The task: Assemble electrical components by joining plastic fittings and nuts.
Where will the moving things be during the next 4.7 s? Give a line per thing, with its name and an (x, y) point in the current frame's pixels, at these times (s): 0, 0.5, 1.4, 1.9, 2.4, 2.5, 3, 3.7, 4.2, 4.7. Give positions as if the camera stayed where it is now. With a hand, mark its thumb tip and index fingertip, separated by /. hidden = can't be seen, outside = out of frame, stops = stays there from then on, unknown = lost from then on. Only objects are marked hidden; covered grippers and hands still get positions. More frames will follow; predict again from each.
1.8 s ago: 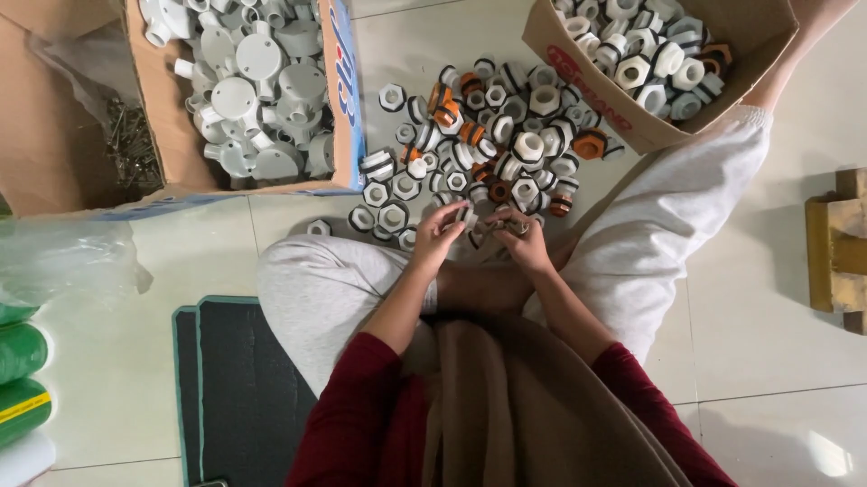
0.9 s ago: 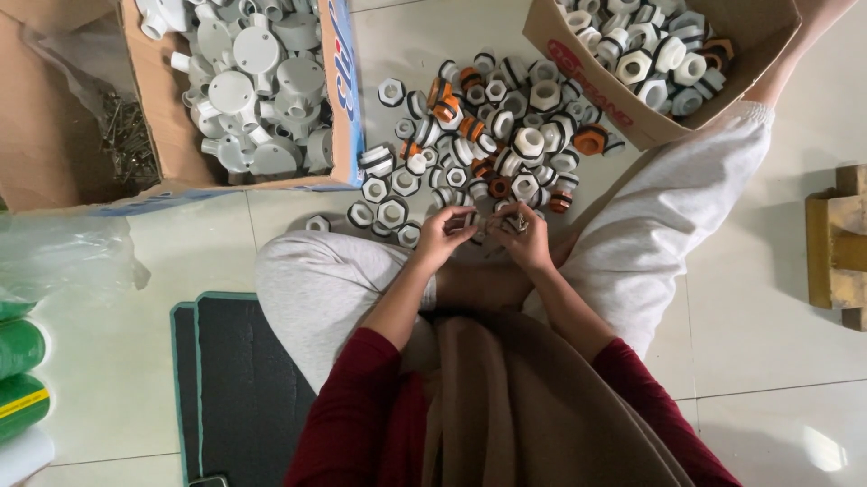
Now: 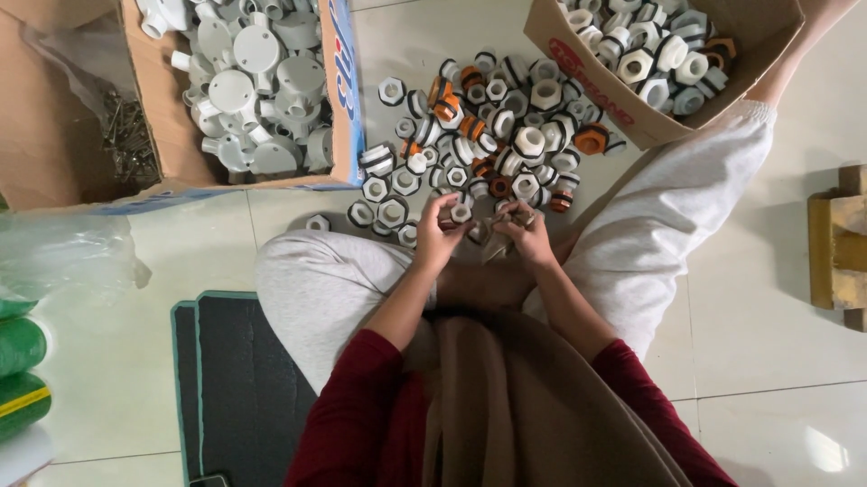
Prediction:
small beige cloth rag: (504, 233) (502, 229) (503, 229) (499, 230) (511, 228) (508, 241) (597, 175) (556, 175) (509, 224) (496, 208)
white plastic fitting with black washers: (461, 212) (479, 225) (480, 223) (475, 227) (470, 211) (474, 215) (610, 124) hidden hidden hidden
white plastic fitting with black washers: hidden hidden hidden hidden hidden hidden hidden (486, 228) (461, 227) (464, 215)
left hand: (474, 221)/(455, 196) (485, 228)/(480, 214) (479, 231)/(479, 209) (472, 217)/(469, 219) (469, 213)/(466, 199) (472, 216)/(469, 202) (607, 144)/(605, 101) (509, 243)/(502, 229) (468, 226)/(463, 216) (463, 218)/(456, 218)
right hand: (493, 224)/(497, 213) (489, 231)/(493, 215) (490, 220)/(494, 215) (480, 235)/(484, 221) (509, 207)/(506, 197) (494, 218)/(495, 204) (613, 138)/(616, 122) (552, 172)/(554, 160) (502, 222)/(504, 200) (499, 211)/(497, 191)

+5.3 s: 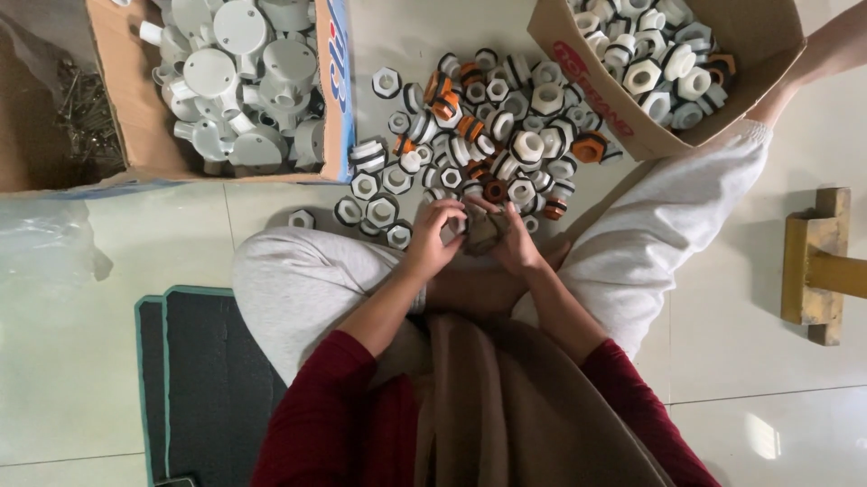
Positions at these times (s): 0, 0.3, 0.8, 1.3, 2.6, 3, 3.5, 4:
left hand: (460, 232)/(462, 216) (471, 241)/(473, 211) (461, 216)/(450, 215) (471, 237)/(470, 210) (455, 214)/(453, 194) (453, 214)/(450, 193) (448, 201)/(454, 192) (450, 208)/(452, 196)
right hand: (509, 201)/(472, 193) (483, 211)/(475, 197) (462, 241)/(467, 206) (476, 227)/(485, 219) (468, 209)/(475, 206) (483, 217)/(475, 204) (480, 222)/(488, 198) (473, 226)/(473, 214)

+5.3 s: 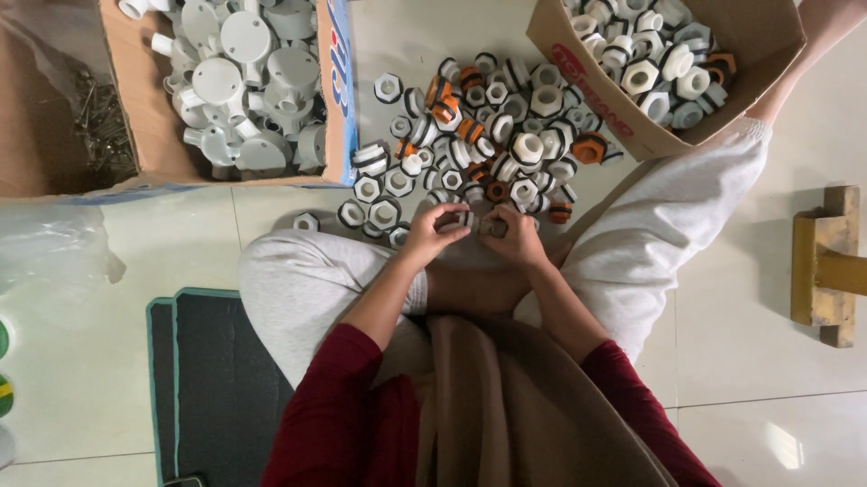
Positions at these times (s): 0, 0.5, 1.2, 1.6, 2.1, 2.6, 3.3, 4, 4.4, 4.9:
left hand: (472, 231)/(467, 208) (463, 225)/(460, 204) (470, 223)/(471, 208) (457, 211)/(456, 194) (454, 206)/(451, 191) (459, 210)/(461, 207) (461, 215)/(465, 201) (450, 205)/(454, 191) (465, 222)/(460, 197) (463, 232)/(460, 206)
right hand: (484, 237)/(484, 219) (493, 217)/(490, 204) (488, 228)/(480, 214) (474, 235)/(470, 223) (474, 228)/(477, 215) (466, 230)/(467, 215) (483, 213)/(479, 215) (466, 229)/(469, 216) (482, 217)/(484, 207) (480, 219)/(477, 210)

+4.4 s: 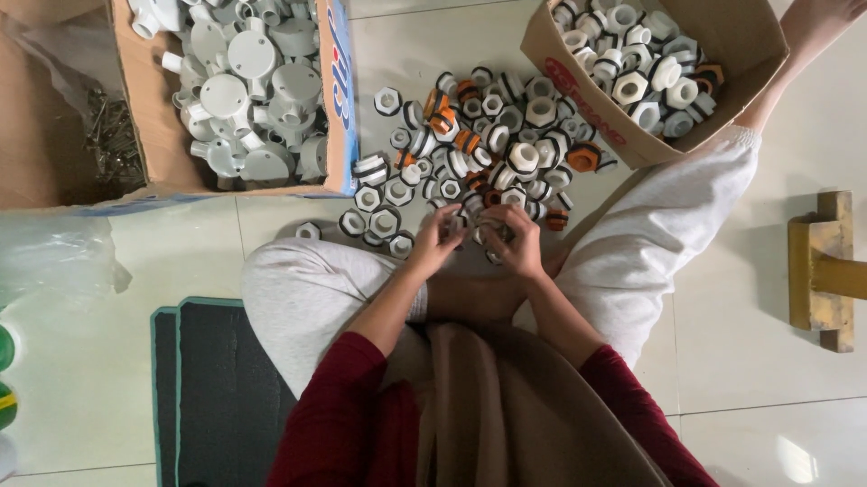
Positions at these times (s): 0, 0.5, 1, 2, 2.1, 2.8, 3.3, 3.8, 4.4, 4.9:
white plastic fitting with black washers: (458, 225) (462, 223) (464, 224) (462, 222) (462, 221) (466, 214) (472, 228) (469, 242) (464, 229) (470, 228)
left hand: (465, 231)/(460, 207) (463, 241)/(460, 215) (468, 239)/(459, 221) (463, 222)/(466, 210) (459, 221)/(463, 211) (455, 221)/(461, 210) (461, 226)/(469, 222) (466, 225)/(466, 238) (456, 216)/(453, 218) (472, 238)/(465, 221)

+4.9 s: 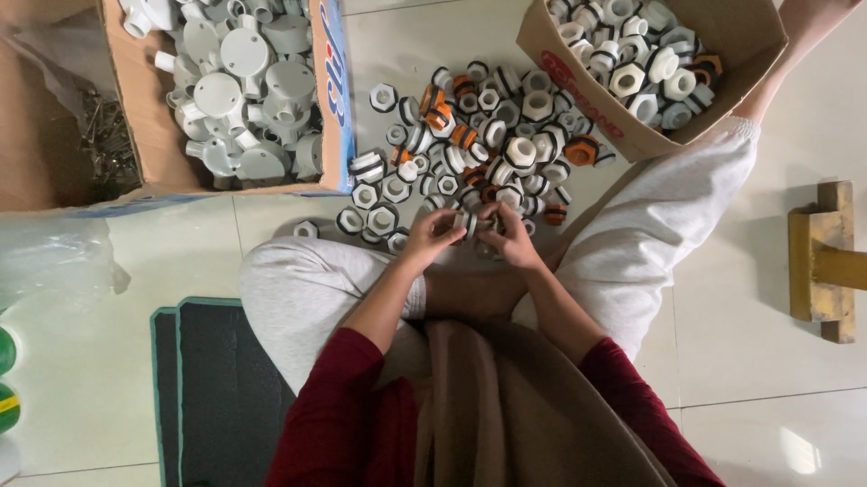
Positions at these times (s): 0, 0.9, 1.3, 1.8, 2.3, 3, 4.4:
small beige cloth rag: (490, 235) (500, 233) (535, 214) (696, 161) (558, 195) (502, 255) (489, 238)
white plastic fitting with black washers: (467, 225) (462, 219) (511, 183) hidden hidden hidden hidden
white plastic fitting with black washers: hidden hidden hidden hidden (508, 246) (452, 239) (467, 229)
left hand: (469, 234)/(462, 218) (462, 241)/(457, 207) (502, 194)/(498, 179) (680, 123)/(672, 91) (508, 266)/(512, 240) (452, 253)/(449, 241) (472, 242)/(465, 215)
right hand: (480, 230)/(482, 215) (498, 214)/(493, 213) (539, 195)/(538, 187) (726, 154)/(729, 140) (550, 198)/(556, 167) (489, 252)/(493, 230) (480, 233)/(481, 213)

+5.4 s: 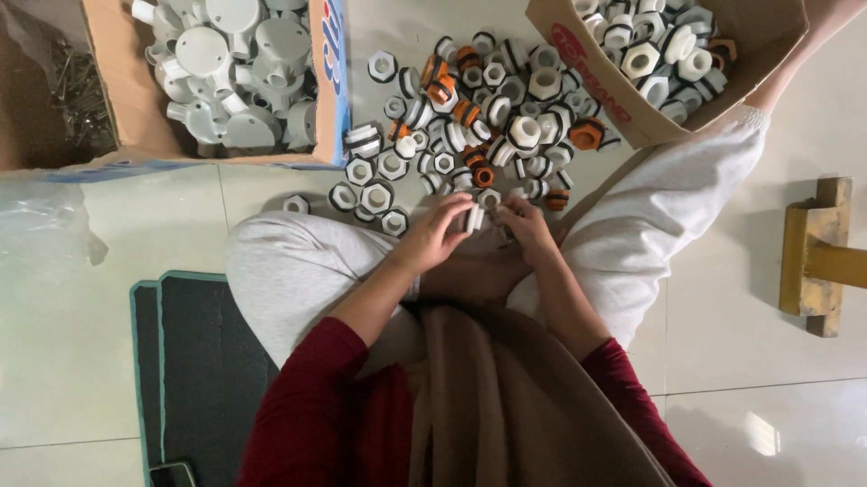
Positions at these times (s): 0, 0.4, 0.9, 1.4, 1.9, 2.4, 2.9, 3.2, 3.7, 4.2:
small beige cloth rag: (504, 226) (492, 224) (482, 232) (491, 219) (491, 221) (485, 224) (491, 231) (501, 216) (491, 225) (490, 219)
white plastic fitting with black washers: (473, 218) (467, 212) (462, 202) (462, 202) (460, 211) (456, 216) (463, 212) (461, 203) (462, 207) (464, 217)
left hand: (468, 233)/(472, 203) (462, 224)/(471, 194) (458, 216)/(455, 190) (460, 215)/(454, 186) (467, 222)/(463, 196) (449, 198)/(448, 201) (460, 232)/(460, 195) (459, 227)/(455, 191) (463, 224)/(462, 196) (467, 232)/(464, 202)
right hand: (495, 214)/(496, 207) (488, 218)/(478, 201) (476, 219)/(470, 209) (486, 212)/(491, 196) (480, 225)/(485, 213) (475, 227)/(471, 211) (486, 215)/(479, 210) (503, 207)/(492, 193) (487, 219)/(474, 209) (490, 213)/(478, 204)

